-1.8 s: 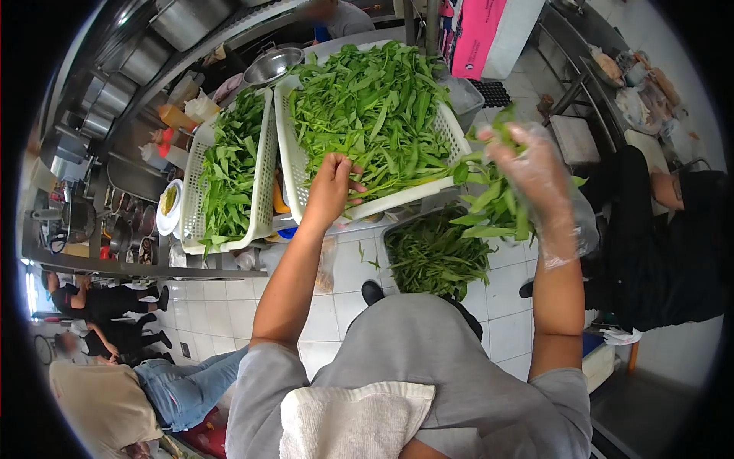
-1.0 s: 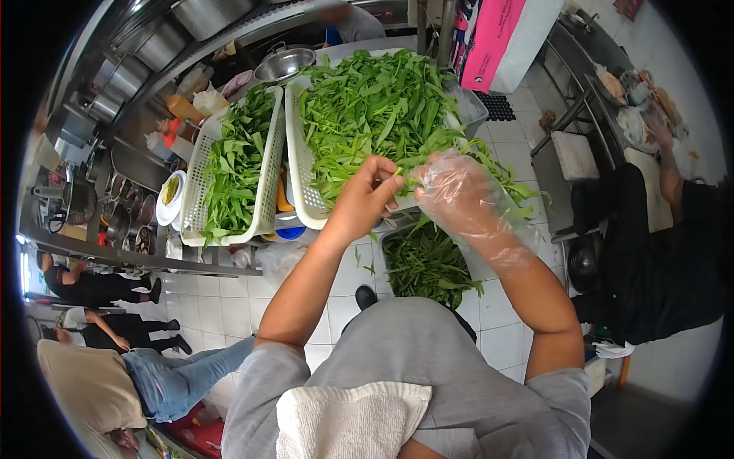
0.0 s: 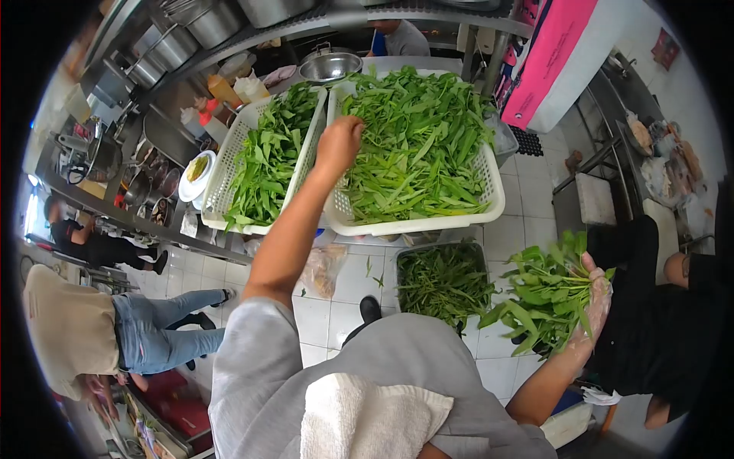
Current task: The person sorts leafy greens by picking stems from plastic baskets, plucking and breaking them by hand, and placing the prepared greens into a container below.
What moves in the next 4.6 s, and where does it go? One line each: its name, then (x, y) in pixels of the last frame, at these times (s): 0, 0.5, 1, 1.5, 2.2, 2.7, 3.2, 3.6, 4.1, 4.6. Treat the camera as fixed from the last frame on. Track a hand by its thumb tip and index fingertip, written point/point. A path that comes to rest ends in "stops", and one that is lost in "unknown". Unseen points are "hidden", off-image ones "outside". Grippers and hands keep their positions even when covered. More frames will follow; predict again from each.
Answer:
large bunch of leafy greens: (548, 296) (539, 301) (511, 289) (519, 221) (545, 271) (552, 313) (544, 303) (530, 296) (522, 276) (448, 269)
leafy green stem: hidden (358, 110) (398, 121) (447, 215) hidden hidden hidden hidden hidden hidden
leafy green stem: hidden hidden hidden hidden hidden (364, 102) (364, 82) (401, 157) (431, 180) (445, 221)
left hand: (362, 125)/(363, 122) (346, 134)/(352, 120) (380, 142)/(378, 151) (437, 219)/(428, 229) (452, 295)/(457, 281) (364, 120)/(365, 113) (344, 71)/(347, 68) (375, 149)/(380, 147) (408, 189)/(412, 186) (439, 210)/(440, 204)
right hand: (596, 271)/(588, 271) (592, 270)/(584, 274) (540, 246)/(538, 246) (458, 223)/(455, 209) (579, 233)/(578, 231) (598, 282)/(595, 282) (588, 269)/(587, 271) (567, 258)/(564, 256) (542, 253)/(549, 244) (439, 224)/(451, 200)

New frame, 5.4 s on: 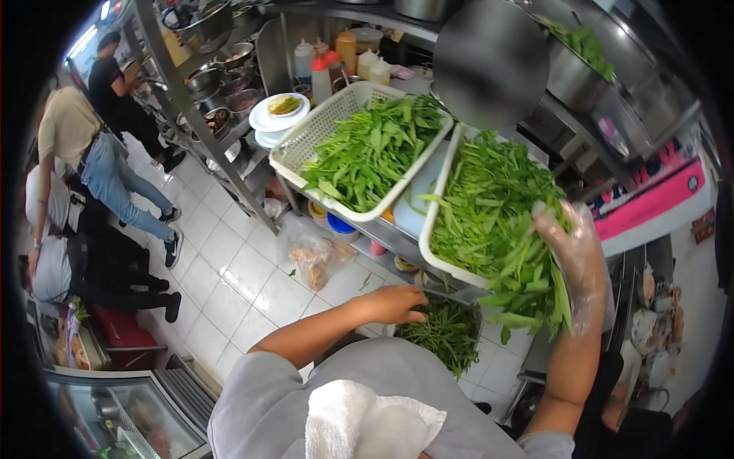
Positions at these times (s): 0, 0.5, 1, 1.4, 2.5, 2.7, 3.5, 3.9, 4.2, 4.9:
large bunch of leafy greens: (528, 273) (345, 178) (357, 164) stops
left hand: (421, 320)/(423, 303) (324, 290)/(325, 277) (322, 237)/(325, 229) (431, 212)/(435, 203) (479, 342)/(473, 330) (534, 339)/(532, 318) outside (540, 437)/(520, 427) (483, 387)/(498, 382) (525, 179)/(523, 178)
right hand: (543, 215)/(548, 202) (315, 155)/(326, 145) (318, 105)/(332, 99) (451, 88)/(455, 72) (578, 316)/(557, 291) (588, 327)/(587, 306) (609, 344)/(580, 337) (585, 356)/(553, 340) (578, 360)/(545, 336) (576, 386)/(550, 368)

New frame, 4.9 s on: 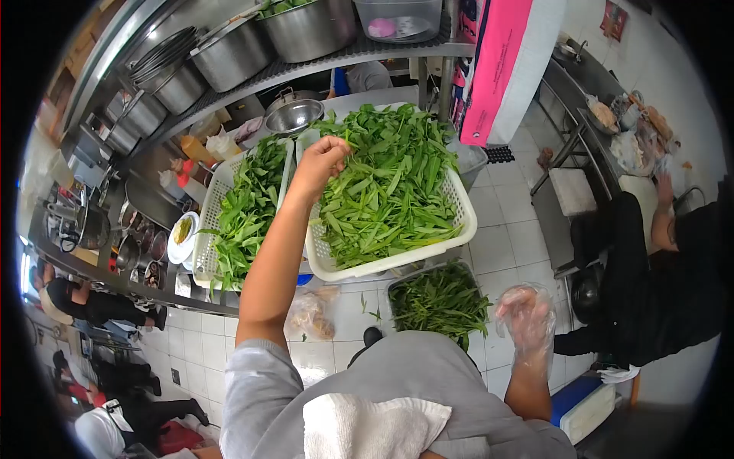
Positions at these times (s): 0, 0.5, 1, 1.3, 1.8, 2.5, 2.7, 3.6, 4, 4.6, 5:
small bunch of leafy greens: (353, 155) (397, 210) (476, 287) (488, 303) (477, 304) (466, 256) (448, 292) (474, 310) (468, 306) (456, 302) (449, 312)
leafy green stem: hidden hidden hidden (338, 137) (328, 117) (421, 266) hidden hidden hidden hidden hidden
long leafy stem: hidden hidden hidden hidden hidden hidden hidden (343, 129) (323, 105) (378, 222) (352, 212)
left hand: (349, 148)/(348, 147) (384, 180)/(393, 176) (412, 231)/(414, 224) (342, 157)/(348, 145) (303, 140)/(309, 137) (411, 266)/(409, 259) (435, 292)/(432, 287) (354, 141)/(352, 132) (288, 121)/(285, 116) (341, 222)/(343, 218) (304, 215)/(315, 220)
right hand: (549, 307)/(505, 303) (511, 274)/(492, 265) (485, 254)/(477, 252) (503, 269)/(496, 270) (487, 273)/(480, 273) (428, 276)/(425, 268) (455, 275)/(453, 279) (484, 296)/(479, 292) (477, 290)/(473, 284) (464, 294)/(463, 293) (452, 305)/(454, 303)

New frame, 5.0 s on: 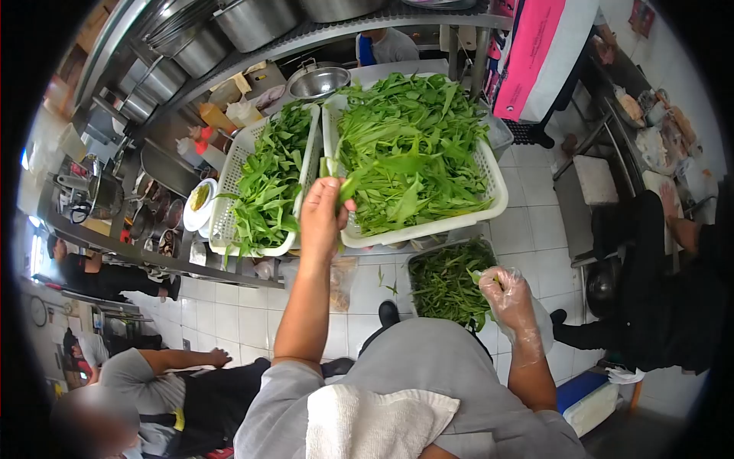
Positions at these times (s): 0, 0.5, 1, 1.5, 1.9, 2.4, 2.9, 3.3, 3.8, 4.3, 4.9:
small bunch of leafy greens: (477, 287) (448, 226) (450, 261) (480, 246) (493, 237) (492, 248) (601, 300) (570, 182) (505, 225) (488, 187) (497, 234)
long leafy stem: (384, 174) (377, 190) (399, 206) (442, 217) (460, 207) (464, 222) hidden hidden hidden hidden hidden
long curved green stalk: hidden hidden (426, 159) (426, 159) (426, 159) (426, 159) (486, 145) (464, 157) hidden hidden hidden
thin leafy stalk: hidden hidden hidden hidden hidden hidden hidden hidden (403, 165) (399, 167) (439, 179)
left hand: (333, 176)/(344, 181) (359, 205)/(366, 214) (383, 236)/(385, 236) (436, 292)/(439, 283) (440, 281)/(439, 272) (431, 171)/(445, 160) (433, 139)/(441, 129) (432, 157)/(433, 148) (463, 295)/(469, 282) (399, 207)/(401, 201) (407, 171)/(404, 149)
right hand: (481, 279)/(483, 277) (447, 215)/(445, 201) (405, 236)/(399, 221) (502, 194)/(494, 193) (539, 205)/(529, 201) (540, 229)/(524, 225) (656, 273)/(653, 276) (482, 168)/(483, 156) (512, 177)/(511, 174) (440, 163)/(447, 164) (468, 187)/(471, 177)

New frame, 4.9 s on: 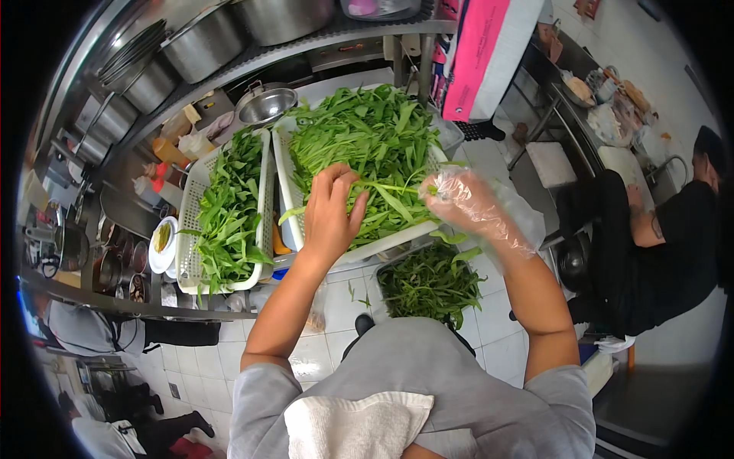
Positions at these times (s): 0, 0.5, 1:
small bunch of leafy greens: (461, 235) (491, 234) (507, 251)
thin leafy stalk: (396, 192) (428, 225) (475, 236)
left hand: (363, 188)/(358, 167) (403, 217)/(408, 209) (446, 277)/(449, 263)
right hand: (426, 194)/(427, 184) (456, 208)/(455, 199) (523, 200)/(521, 202)

